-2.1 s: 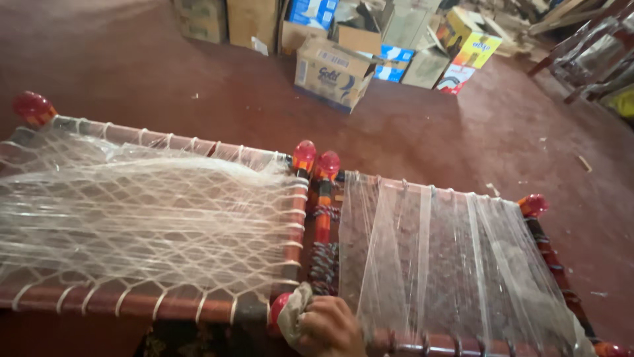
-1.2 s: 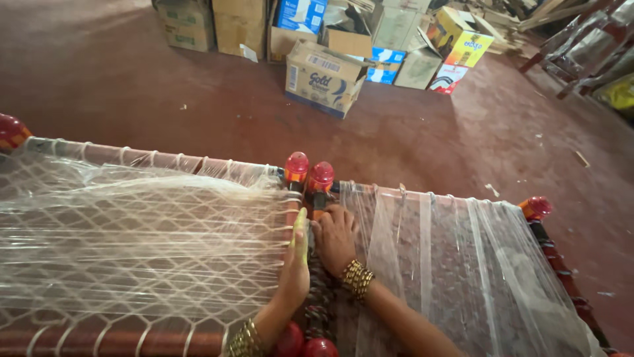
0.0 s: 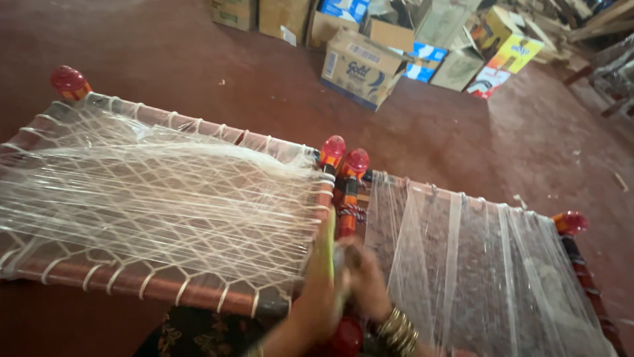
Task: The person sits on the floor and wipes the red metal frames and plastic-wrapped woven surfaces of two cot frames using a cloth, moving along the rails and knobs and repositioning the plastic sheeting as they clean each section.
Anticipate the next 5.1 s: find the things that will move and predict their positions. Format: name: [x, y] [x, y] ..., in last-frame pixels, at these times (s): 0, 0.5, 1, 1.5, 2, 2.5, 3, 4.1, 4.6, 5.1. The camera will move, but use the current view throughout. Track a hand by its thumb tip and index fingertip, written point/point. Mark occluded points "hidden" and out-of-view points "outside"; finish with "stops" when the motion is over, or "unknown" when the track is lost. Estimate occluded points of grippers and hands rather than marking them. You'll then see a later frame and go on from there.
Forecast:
grey-white wiping cloth: [339, 262] [331, 225] [315, 155] [352, 149] [357, 153] [351, 194] [374, 177] [387, 178] [435, 192] [383, 209]
left hand: [340, 266]/[322, 221] [318, 172]/[320, 163] [339, 190]/[316, 165] [341, 190]/[318, 165] [341, 189]/[325, 167] [341, 187]/[329, 171] [342, 189]/[331, 172] [359, 222]/[341, 185] stops
right hand: [342, 258]/[337, 249] [336, 220]/[329, 212] [321, 154]/[320, 143] [350, 163]/[344, 155] [368, 147]/[359, 151] [355, 207]/[351, 195] [376, 185]/[380, 167] [382, 193]/[395, 172] [435, 199]/[442, 185] [379, 242]/[372, 220]

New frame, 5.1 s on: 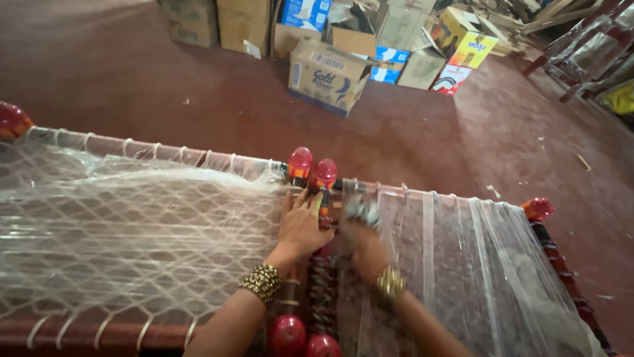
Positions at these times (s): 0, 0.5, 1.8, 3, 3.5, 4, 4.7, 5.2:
grey-white wiping cloth: [360, 213] [347, 259] [348, 263] [360, 234] [376, 186] [366, 267] [368, 202] [379, 282]
right hand: [359, 247]/[350, 225] [351, 302]/[347, 262] [367, 278]/[362, 246] [350, 277]/[347, 246] [354, 217]/[369, 194] [354, 315]/[350, 278] [356, 238]/[361, 202] [357, 327]/[371, 284]

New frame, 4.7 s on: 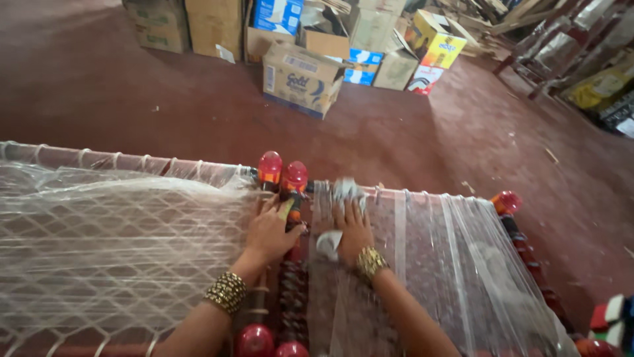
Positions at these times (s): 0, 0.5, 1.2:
grey-white wiping cloth: [344, 203] [357, 283] [367, 196]
right hand: [334, 240]/[337, 204] [337, 330]/[349, 285] [342, 217]/[362, 191]

